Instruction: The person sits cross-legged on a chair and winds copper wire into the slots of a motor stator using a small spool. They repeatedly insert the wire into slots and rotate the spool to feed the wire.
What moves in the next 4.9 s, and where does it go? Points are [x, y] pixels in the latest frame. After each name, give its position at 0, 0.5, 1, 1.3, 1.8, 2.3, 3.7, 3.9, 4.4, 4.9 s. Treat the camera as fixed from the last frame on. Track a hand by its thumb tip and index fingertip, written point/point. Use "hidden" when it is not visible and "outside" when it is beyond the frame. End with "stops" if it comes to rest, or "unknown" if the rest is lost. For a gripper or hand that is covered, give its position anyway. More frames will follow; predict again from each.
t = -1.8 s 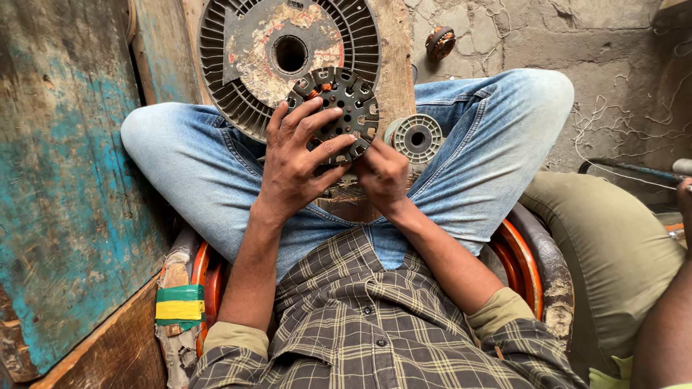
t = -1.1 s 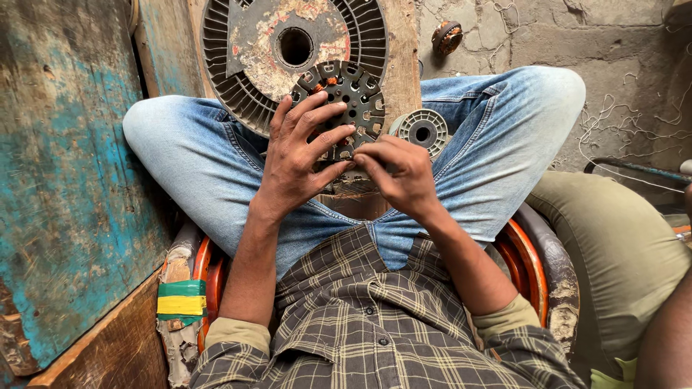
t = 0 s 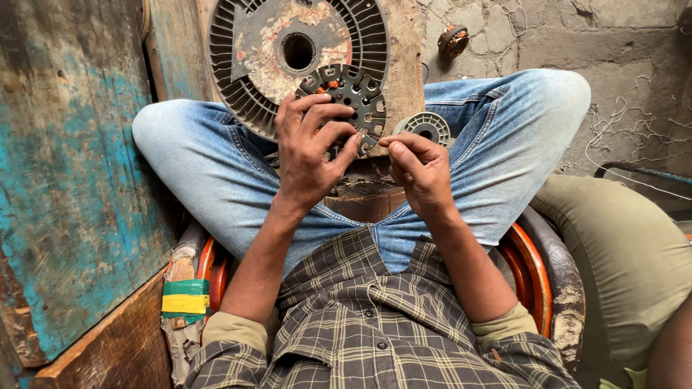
thin copper wire: [374, 139] [374, 141] [355, 162] [355, 163] [357, 156] [362, 122] [360, 168] [361, 145] [367, 116] [367, 118]
left hand: [360, 138]/[352, 135] [361, 142]/[351, 140] [356, 135]/[351, 129] [355, 138]/[351, 130] [355, 142]/[353, 132] [358, 156]/[359, 137] [361, 180]/[361, 121] [360, 179]/[360, 120] [253, 105]/[249, 95] [283, 146]/[297, 156]
right hand: [395, 146]/[383, 143] [381, 153]/[380, 145] [349, 174]/[358, 178] [352, 176]/[360, 178] [357, 161]/[366, 159] [365, 121]/[377, 118] [369, 172]/[366, 164] [362, 150]/[363, 142] [374, 118]/[373, 109] [373, 121]/[372, 115]

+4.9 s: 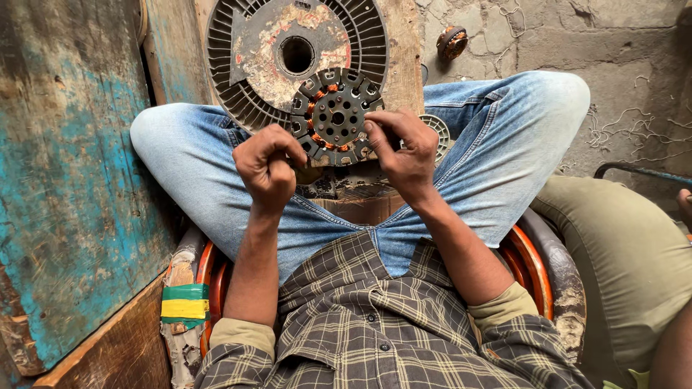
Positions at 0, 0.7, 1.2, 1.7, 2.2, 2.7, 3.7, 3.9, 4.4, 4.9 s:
thin copper wire: [363, 120] [363, 117] [375, 143] [372, 147] [361, 164] [356, 130] [400, 147] [404, 145] [379, 139] [374, 145]
left hand: [278, 148]/[292, 158] [365, 176]/[352, 144] [359, 167]/[359, 140] [359, 172]/[356, 136] [355, 178]/[356, 140] [355, 177]/[352, 132] [356, 164]/[356, 142] [357, 164]/[356, 143] [358, 164]/[358, 141] [357, 163]/[360, 139]
right hand: [369, 124]/[368, 117] [367, 120]/[369, 110] [381, 151]/[381, 142] [364, 158]/[371, 157] [368, 170]/[366, 163] [356, 132]/[365, 127] [422, 151]/[426, 149] [429, 146]/[434, 145] [387, 152]/[390, 134] [383, 151]/[385, 142]

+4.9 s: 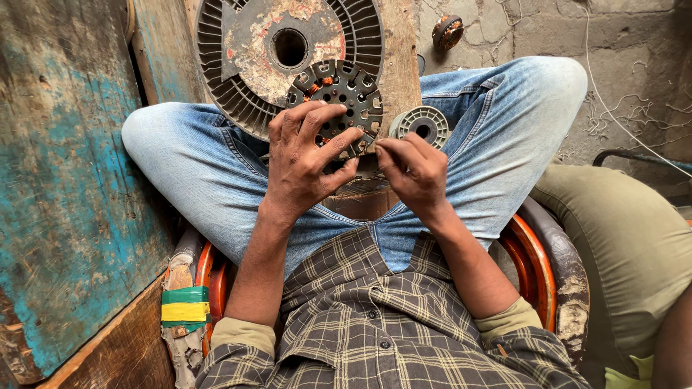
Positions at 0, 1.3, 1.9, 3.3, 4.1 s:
thin copper wire: [372, 142] [359, 137] [359, 116] [361, 157] [355, 136]
left hand: [355, 161]/[357, 136] [351, 171]/[351, 138] [355, 172]/[351, 132] [352, 167]/[354, 123] [349, 165]/[353, 120]
right hand: [382, 147]/[383, 138] [369, 143]/[363, 140] [365, 118]/[361, 112] [362, 165]/[368, 167] [356, 144]/[360, 139]

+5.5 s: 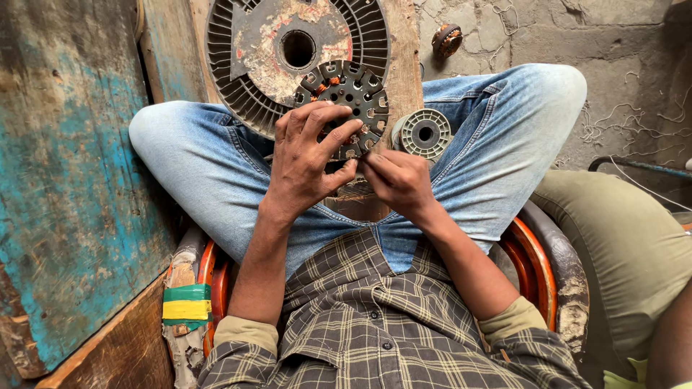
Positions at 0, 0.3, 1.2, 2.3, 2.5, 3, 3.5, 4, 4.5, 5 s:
small grey wire spool: [424, 133] [424, 133] [424, 133] [424, 133] [424, 133] [409, 136] [413, 125] [404, 100] stops
thin copper wire: [362, 156] [363, 150] [376, 140] [355, 131] [357, 112] hidden hidden hidden hidden hidden
left hand: [354, 163]/[357, 123] [352, 162]/[358, 124] [350, 160]/[362, 129] [358, 159]/[360, 119] [361, 157]/[362, 128] [356, 154]/[368, 117] [359, 154]/[371, 115] [359, 153]/[372, 116] [350, 158]/[362, 125] [349, 159]/[360, 128]
right hand: [364, 164]/[369, 163] [368, 153]/[368, 146] [380, 145]/[387, 140] [361, 135]/[363, 127] [361, 117]/[366, 107] [403, 119]/[402, 106] [444, 87]/[440, 81] [427, 96]/[418, 89] outside [448, 54]/[472, 21]

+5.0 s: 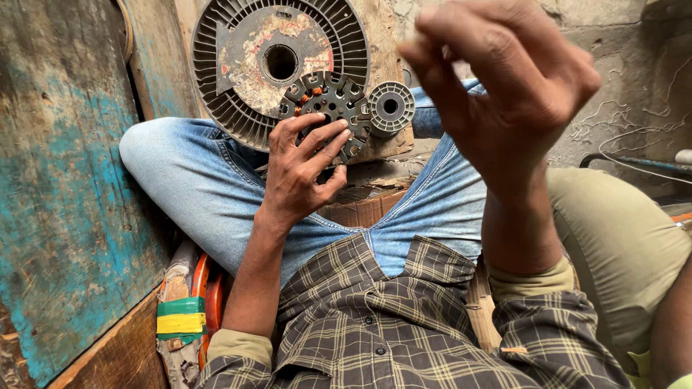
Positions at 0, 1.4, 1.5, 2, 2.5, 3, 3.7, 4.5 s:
thin copper wire: hidden hidden hidden [353, 133] [366, 144] [362, 142] [357, 158] [346, 143]
left hand: [339, 166]/[348, 135] [344, 163]/[354, 130] [346, 161]/[353, 130] [352, 158]/[354, 127] [353, 165]/[347, 127] [355, 164]/[344, 142] [352, 167]/[345, 140] [347, 173]/[343, 138]

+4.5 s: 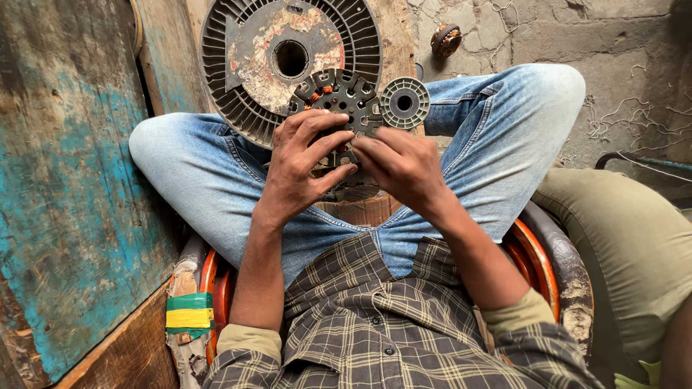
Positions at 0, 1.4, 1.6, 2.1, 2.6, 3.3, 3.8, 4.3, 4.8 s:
thin copper wire: [353, 143] [358, 165] [360, 159] [373, 154] [355, 167] [368, 159] [357, 151] [355, 109] [372, 140]
left hand: [353, 173]/[349, 137] [354, 170]/[353, 137] [354, 170]/[354, 138] [355, 170]/[354, 137] [353, 166]/[356, 136] [362, 162]/[356, 134] [362, 159]/[354, 130] [359, 165]/[351, 119] [357, 162]/[359, 133]
right hand: [356, 150]/[361, 143] [360, 174]/[359, 170] [365, 166]/[364, 160] [379, 156]/[378, 151] [361, 181]/[358, 170] [377, 163]/[374, 157] [364, 157]/[363, 151] [357, 109]/[365, 101] [375, 143]/[380, 136]

